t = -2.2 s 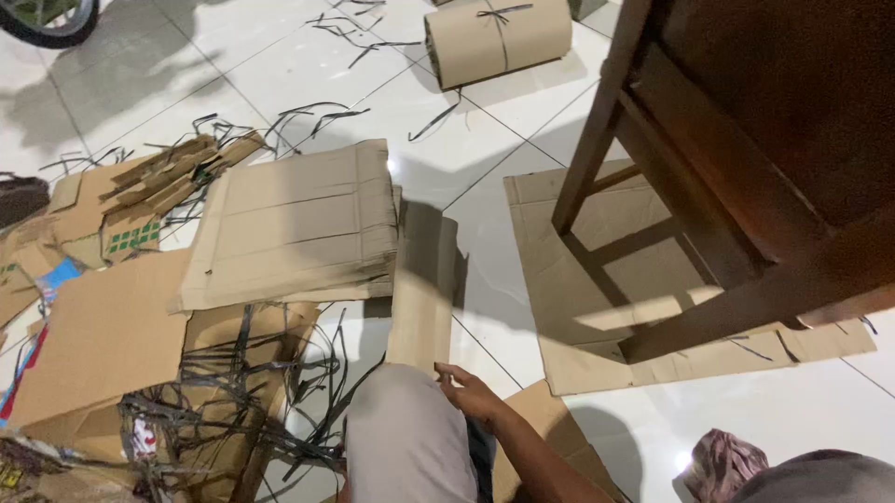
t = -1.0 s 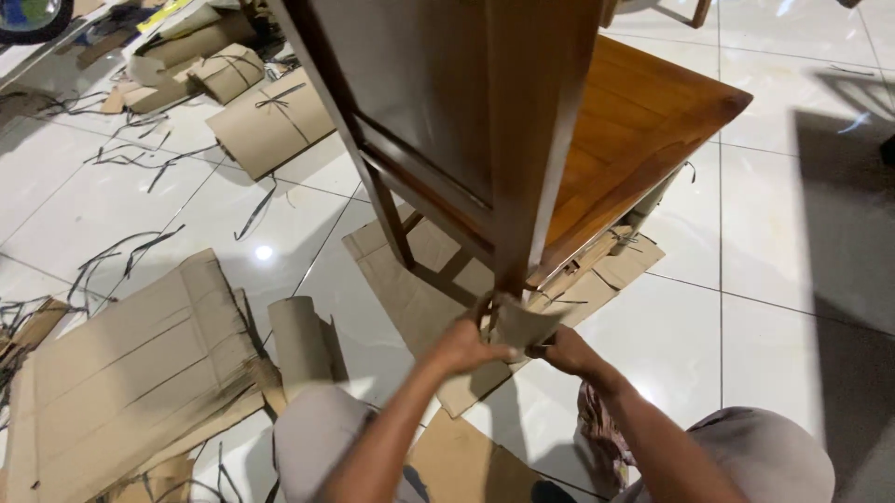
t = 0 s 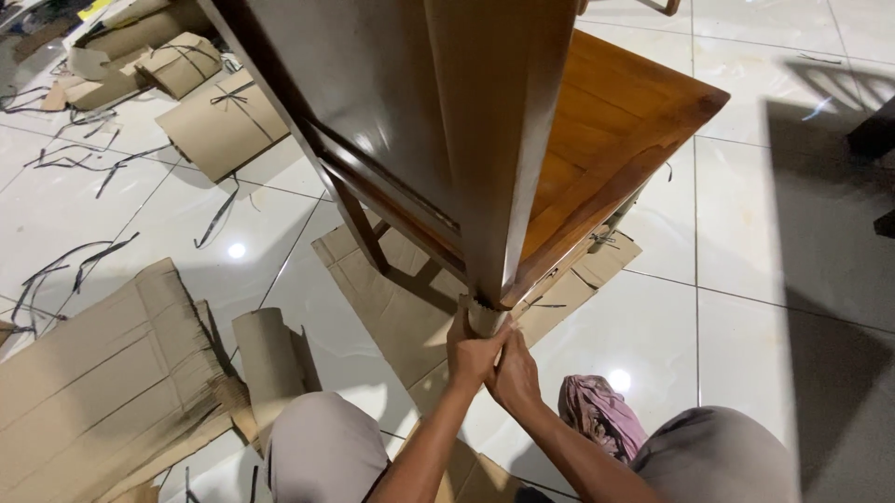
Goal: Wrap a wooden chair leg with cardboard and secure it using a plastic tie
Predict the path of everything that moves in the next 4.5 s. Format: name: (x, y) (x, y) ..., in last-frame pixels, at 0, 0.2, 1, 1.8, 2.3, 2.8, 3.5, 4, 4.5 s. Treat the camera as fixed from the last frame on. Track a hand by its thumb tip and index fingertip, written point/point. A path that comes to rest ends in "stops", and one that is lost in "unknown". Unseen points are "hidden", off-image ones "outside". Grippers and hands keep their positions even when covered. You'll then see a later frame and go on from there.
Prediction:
left hand: (520, 323)/(480, 298) (522, 328)/(485, 296) (512, 327)/(498, 315) (471, 300)/(489, 295) (499, 352)/(472, 306) (495, 358)/(455, 311) (441, 409)/(426, 373) (301, 496)/(293, 489) outside
right hand: (487, 359)/(500, 331) (485, 357)/(496, 347) (498, 357)/(507, 349) (488, 331)/(500, 320) (481, 336)/(505, 312) (483, 355)/(529, 319) (446, 407)/(469, 435) (343, 482)/(362, 476) (343, 502)/(357, 495)

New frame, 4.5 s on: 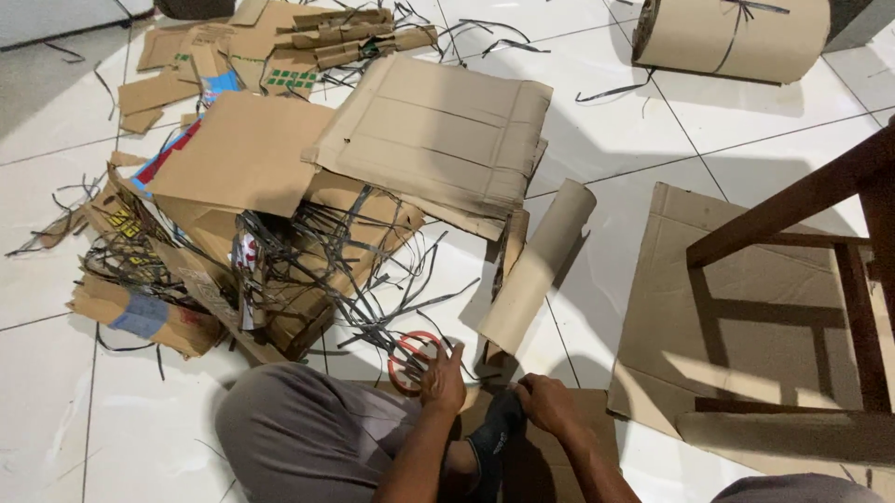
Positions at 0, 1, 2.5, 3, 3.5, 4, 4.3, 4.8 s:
long black plastic tie: hidden hidden hidden (440, 279) (454, 317) (544, 351) (462, 389) (484, 378)
short black plastic tie: hidden (568, 318) (490, 372) (493, 377) hidden hidden hidden hidden
left hand: (448, 378)/(458, 349) (569, 332)/(567, 320) (437, 335)/(426, 306) (484, 299)/(485, 286) (537, 345)/(540, 335) (532, 343)/(532, 340) (446, 318)/(436, 310) (473, 326)/(476, 320)
right hand: (518, 388)/(523, 392) (578, 357)/(568, 360) (510, 396)/(514, 382) (510, 377)/(511, 368) (520, 373)/(517, 365) (518, 376)/(509, 372) (486, 438)/(478, 391) (494, 407)/(492, 385)

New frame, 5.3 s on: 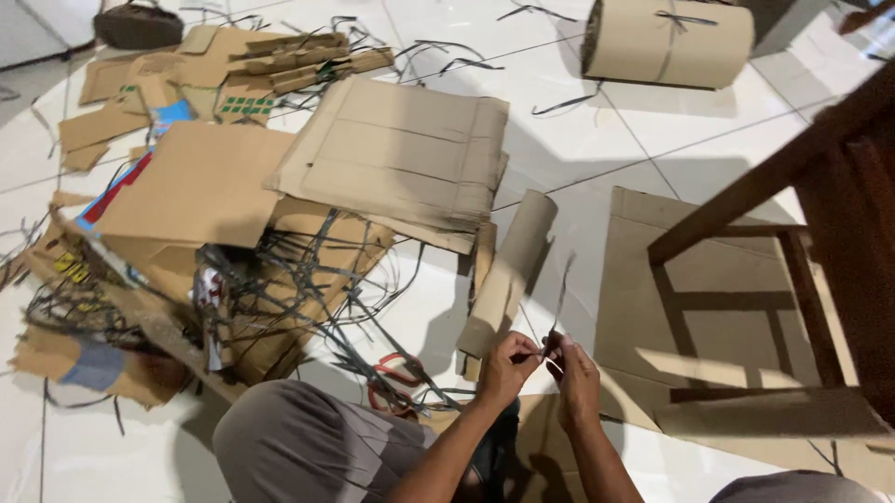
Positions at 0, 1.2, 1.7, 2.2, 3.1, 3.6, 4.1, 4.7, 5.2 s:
curled cardboard sleeve: (769, 415) (768, 387) (762, 374) (768, 378) (782, 386) (774, 381) (760, 379) stops
long black plastic tie: (557, 321) (705, 483) (760, 478) (764, 498) hidden hidden (870, 431) (855, 436) (856, 422)
left hand: (539, 359)/(535, 355) (785, 421)/(757, 350) (792, 403)/(791, 350) (793, 409)/(786, 388) (777, 365)/(785, 358) (766, 383)/(772, 380) (785, 409)/(783, 368) (792, 412)/(791, 371) (794, 411)/(791, 372)
right hand: (567, 342)/(549, 340) (743, 446)/(738, 434) (733, 406)/(767, 388) (758, 426)/(776, 405) (776, 399)/(796, 396) (764, 390)/(786, 404) (864, 445)/(853, 417) (874, 442)/(830, 426) (840, 432)/(834, 416)

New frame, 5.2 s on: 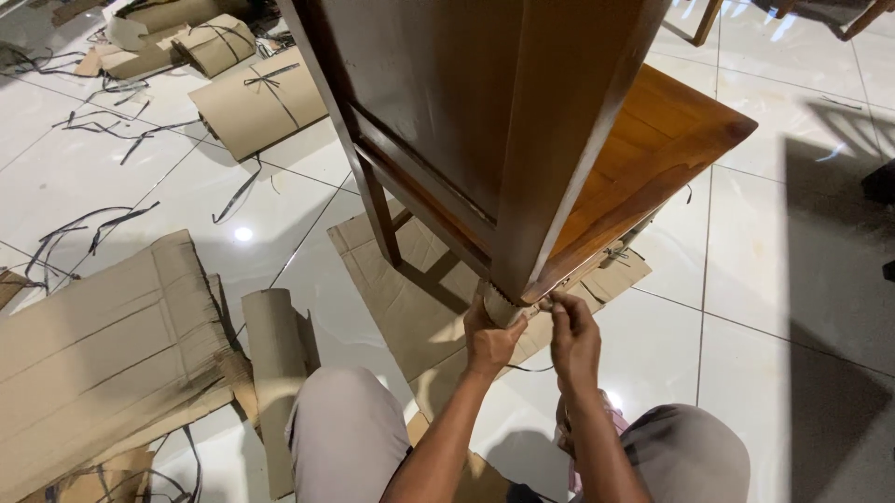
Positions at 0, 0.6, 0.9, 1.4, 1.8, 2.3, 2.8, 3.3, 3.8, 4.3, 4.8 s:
long black plastic tie: (540, 307) (512, 376) (506, 373) (478, 299) (482, 313) (491, 328) (504, 323) (512, 322) stops
left hand: (530, 313)/(508, 289) (490, 289)/(499, 279) (485, 308)/(486, 278) (477, 281)/(479, 282) (482, 304)/(483, 307) (499, 323)/(502, 322) (512, 332)/(509, 341) (521, 332)/(517, 341) (519, 332)/(523, 334) (515, 342)/(514, 337) (510, 330)/(509, 326)
right hand: (555, 308)/(548, 299) (500, 325)/(500, 311) (503, 326)/(503, 316) (496, 324)/(502, 311) (498, 322)/(503, 305) (512, 324)/(529, 298) (523, 316)/(527, 302) (530, 324)/(526, 326) (521, 359)/(515, 352) (521, 322)/(530, 322) (528, 323)/(530, 322)

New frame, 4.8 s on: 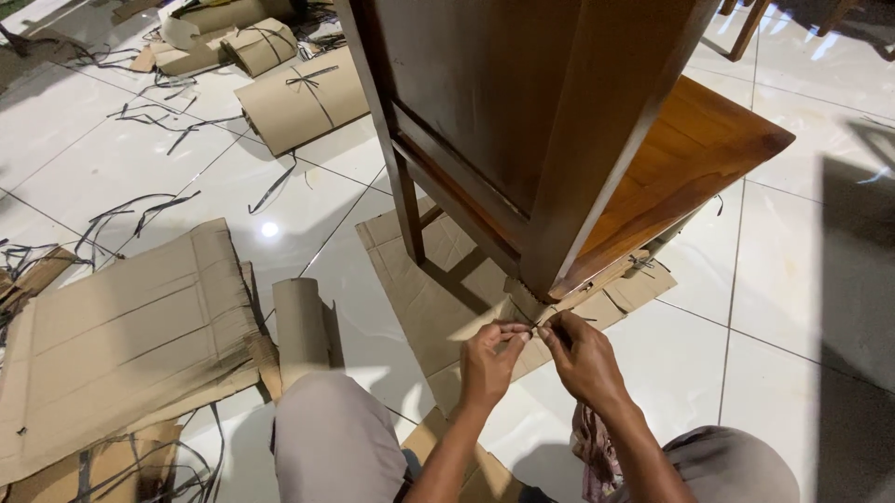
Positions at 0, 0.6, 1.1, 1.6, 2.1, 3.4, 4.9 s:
left hand: (527, 337)/(525, 333) (524, 335)/(527, 336) (517, 327)/(525, 328) (516, 333)/(520, 329) (524, 342)/(520, 339) (484, 307)/(491, 322) (527, 321)/(503, 309)
right hand: (545, 332)/(547, 331) (538, 340)/(536, 331) (533, 337)/(535, 337) (536, 336)/(540, 329) (536, 333)/(539, 334) (576, 330)/(556, 341) (531, 339)/(535, 329)

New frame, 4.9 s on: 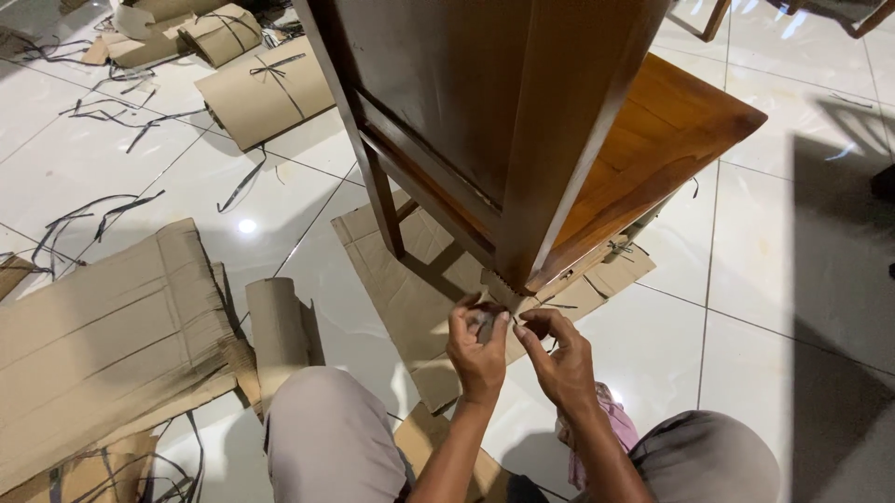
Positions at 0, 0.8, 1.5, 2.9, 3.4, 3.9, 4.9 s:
left hand: (511, 312)/(486, 301) (503, 317)/(493, 297) (504, 320)/(488, 304) (473, 306)/(482, 318) (493, 311)/(493, 312) (489, 305)/(492, 307) (528, 324)/(492, 290)
right hand: (515, 330)/(519, 320) (518, 332)/(511, 334) (517, 321)/(519, 318) (533, 321)/(534, 321) (520, 335)/(526, 340) (516, 338)/(526, 357) (517, 349)/(524, 322)

